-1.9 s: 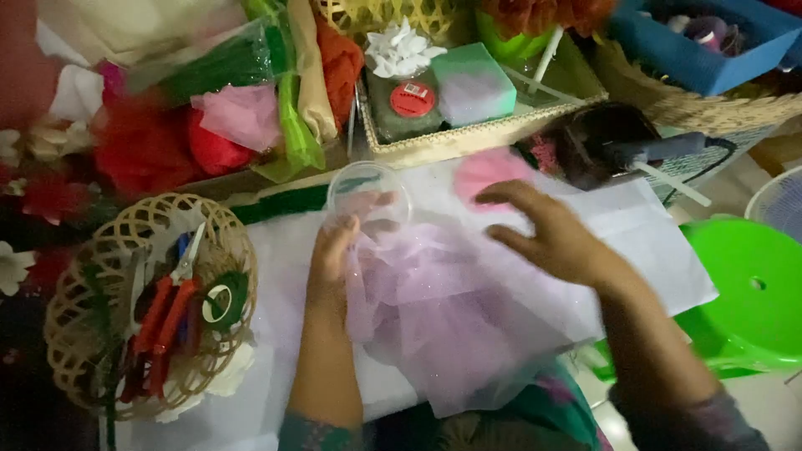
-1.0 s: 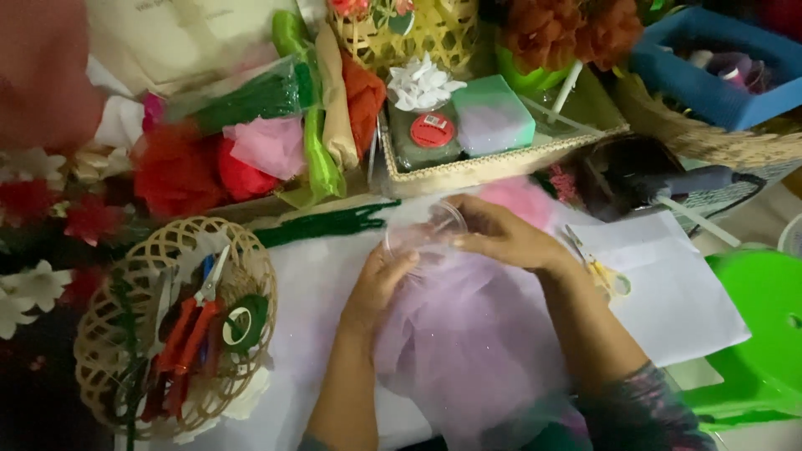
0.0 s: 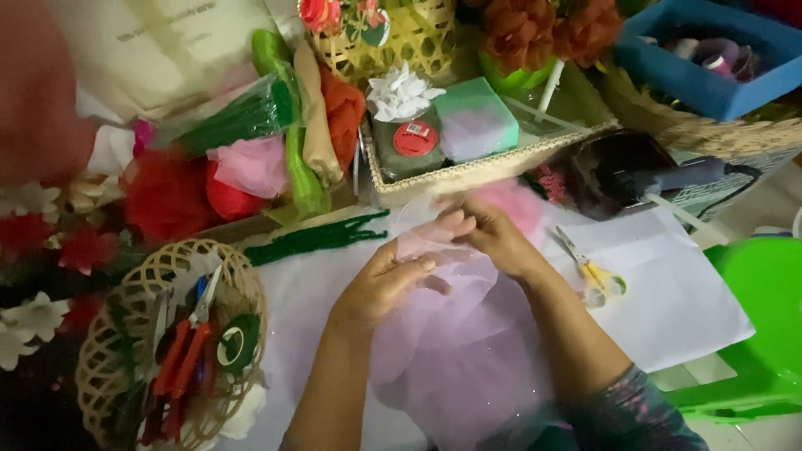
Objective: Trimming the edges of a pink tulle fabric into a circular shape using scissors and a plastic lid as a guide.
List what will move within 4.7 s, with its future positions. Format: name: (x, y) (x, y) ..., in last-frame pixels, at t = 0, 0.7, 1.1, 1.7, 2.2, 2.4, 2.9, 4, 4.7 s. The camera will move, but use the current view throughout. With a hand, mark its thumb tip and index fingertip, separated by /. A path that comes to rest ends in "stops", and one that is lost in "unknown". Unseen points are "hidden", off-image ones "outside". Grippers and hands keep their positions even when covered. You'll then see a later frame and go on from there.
clear round plastic lid: (441, 247) (439, 247) (434, 259) (420, 276) (408, 272) (411, 274) (425, 262) (415, 226) (410, 224)
lilac-pink tulle fabric: (457, 328) (450, 313) (452, 321) (448, 331) (444, 332) (442, 331) (453, 328) (443, 318) (443, 317)
left hand: (439, 259)/(461, 216) (398, 221)/(402, 194) (408, 248)/(401, 207) (406, 245)/(397, 207) (393, 240)/(381, 204) (394, 247)/(383, 205) (421, 225)/(413, 186) (327, 215)/(380, 221) (383, 236)/(388, 231)
right hand: (448, 223)/(439, 207) (456, 222)/(458, 233) (451, 227)/(440, 246) (445, 241)/(447, 224) (448, 272)/(431, 229) (455, 267)/(431, 225) (449, 238)/(446, 234) (447, 225)/(450, 217) (449, 219)/(444, 207)

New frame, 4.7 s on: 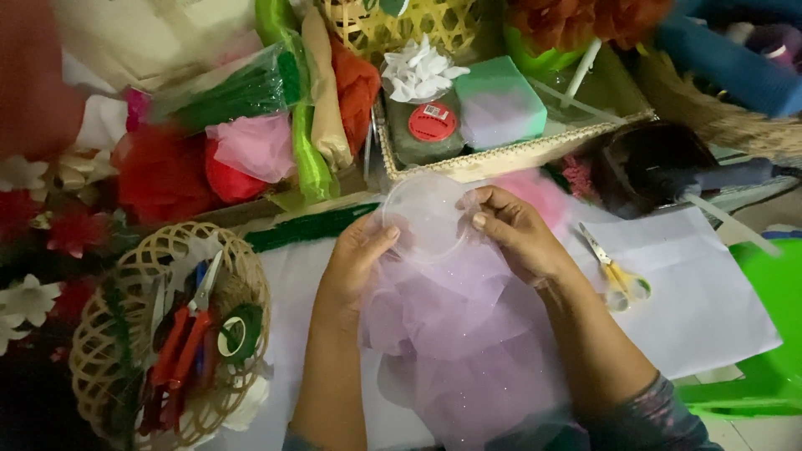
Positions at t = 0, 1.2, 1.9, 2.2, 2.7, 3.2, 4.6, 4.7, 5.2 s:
clear round plastic lid: (426, 218) (434, 216) (445, 220) (444, 222) (439, 216) (429, 212) (428, 218) stops
lilac-pink tulle fabric: (457, 319) (463, 318) (463, 323) (464, 325) (465, 323) (474, 328) (473, 343) stops
yellow-handled scissors: (610, 268) (610, 268) (610, 268) (610, 268) (610, 268) (610, 268) (601, 286) (606, 278) (633, 276)
left hand: (396, 230)/(401, 223) (409, 233)/(410, 226) (405, 230)/(422, 226) (414, 237)/(414, 218) (412, 231)/(413, 224) (396, 228)/(411, 216) (396, 232)/(401, 221) (396, 234)/(405, 221) (394, 234)/(411, 223)
right hand: (470, 215)/(463, 201) (488, 205)/(475, 196) (484, 203)/(481, 185) (481, 206)/(479, 181) (494, 195)/(490, 170) (574, 227)/(570, 202) (623, 313)/(611, 292) (646, 318)/(623, 298) (651, 298)/(647, 276)

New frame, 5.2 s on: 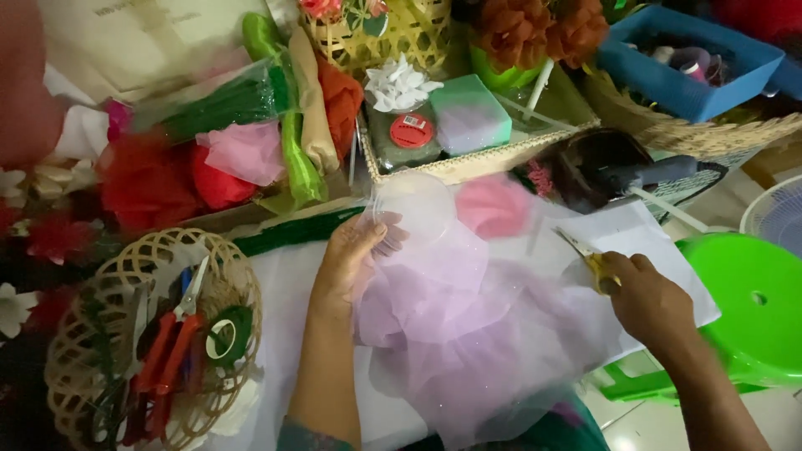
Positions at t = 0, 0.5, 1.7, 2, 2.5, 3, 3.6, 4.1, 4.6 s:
clear round plastic lid: (414, 212) (416, 216) (422, 222) (423, 224) (427, 229) (431, 235) (431, 241) (433, 246) (435, 253)
yellow-handled scissors: (593, 261) (579, 239) (489, 244) (492, 245) (491, 241) (498, 240) stops
left hand: (382, 225)/(397, 216) (386, 227)/(398, 221) (395, 232)/(394, 228) (397, 234)/(398, 230) (400, 238)/(402, 235) (402, 243)/(408, 241) (400, 246)/(406, 241) (403, 251)/(413, 244) (402, 253)/(417, 247)
right hand: (609, 279)/(604, 261) (580, 269)/(580, 236) (495, 266)/(478, 260) (496, 265)/(480, 262) (501, 261)/(478, 256) (509, 257)/(480, 254) (507, 257)/(494, 257) (507, 251)/(491, 252) (519, 256)/(495, 255)

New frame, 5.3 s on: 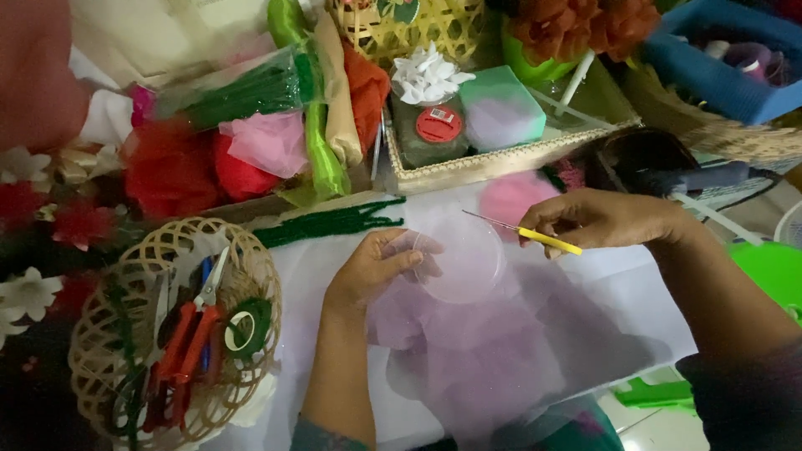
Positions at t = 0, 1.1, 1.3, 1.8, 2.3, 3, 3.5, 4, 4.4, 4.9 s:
clear round plastic lid: (457, 258) (457, 265) (457, 265) (455, 261) (455, 262) (452, 266) (452, 267) stops
right hand: (543, 246)/(519, 249) (542, 241)/(518, 253) (542, 244)/(516, 251) (545, 246)/(519, 251) (543, 243)/(518, 251) (544, 260)/(511, 256) (541, 256)/(507, 251) (533, 252)/(503, 244) stops

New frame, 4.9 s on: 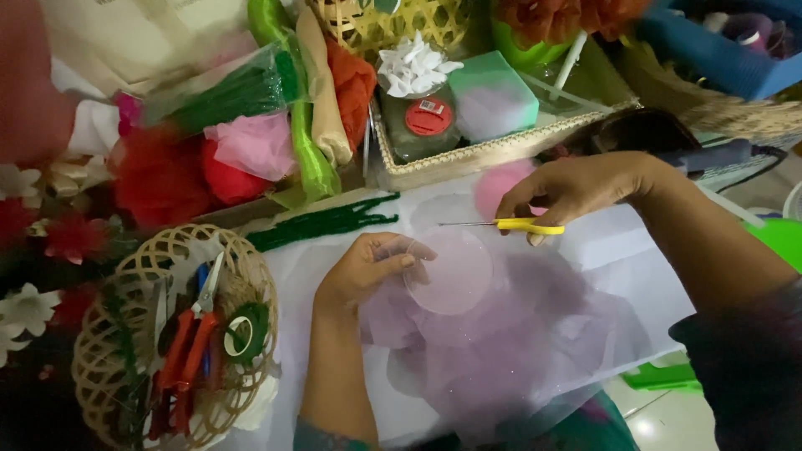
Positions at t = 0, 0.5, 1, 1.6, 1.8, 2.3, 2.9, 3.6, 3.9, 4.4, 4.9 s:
clear round plastic lid: (447, 269) (450, 274) (451, 279) (452, 285) (454, 285) (445, 267) (438, 252) (427, 235) (423, 224) (418, 226) (418, 244)
yellow-handled scissors: (503, 223) (501, 225) (498, 225) (494, 226) (494, 227) (556, 216) (551, 236) (572, 251) (554, 188) (545, 219) (535, 224)
left hand: (416, 258)/(431, 252) (419, 263)/(434, 258) (420, 266)/(435, 262) (423, 271)/(436, 266) (423, 270)/(436, 267) (412, 252)/(428, 254) (400, 238)/(419, 238) (389, 229)/(407, 225) (383, 223)/(403, 217) (380, 227)/(400, 219) (386, 237)/(403, 234)
right hand: (526, 241)/(497, 233) (524, 246)/(502, 239) (524, 248)/(500, 241) (518, 246)/(493, 240) (521, 244)/(492, 234) (598, 230)/(572, 221) (591, 246)/(555, 236) (600, 264)/(576, 269) (561, 219)/(534, 200) (550, 245)/(527, 237) (580, 244)/(529, 220)

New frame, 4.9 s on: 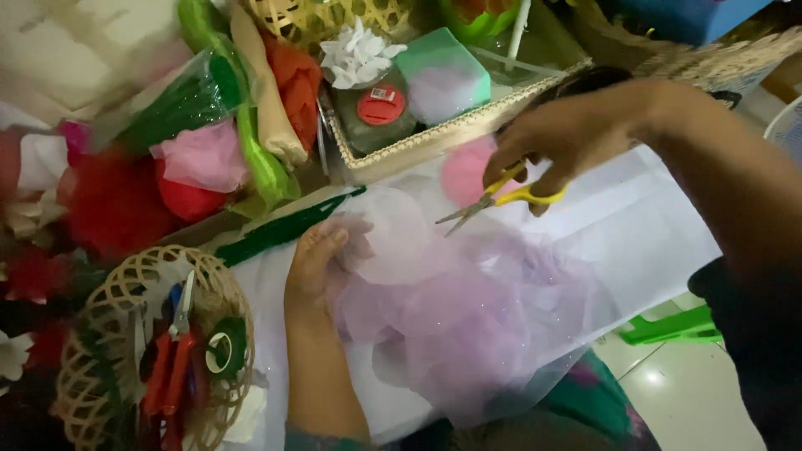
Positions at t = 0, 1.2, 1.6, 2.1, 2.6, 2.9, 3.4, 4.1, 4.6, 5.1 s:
clear round plastic lid: (382, 236) (397, 236) (399, 235) (397, 233) (396, 231) (396, 229) (394, 229) (392, 225) stops
yellow-handled scissors: (491, 200) (474, 210) (473, 210) (474, 218) (472, 215) (472, 227) (468, 226) (459, 239) (461, 244) (455, 249)
right hand: (536, 215)/(486, 197) (508, 188)/(489, 201) (509, 194)/(501, 206) (517, 217)/(496, 213) (505, 199)/(489, 216) (507, 237)/(484, 223) (492, 225)/(478, 232) (486, 259)/(477, 250) (488, 266)/(475, 259) (476, 269)/(474, 266)

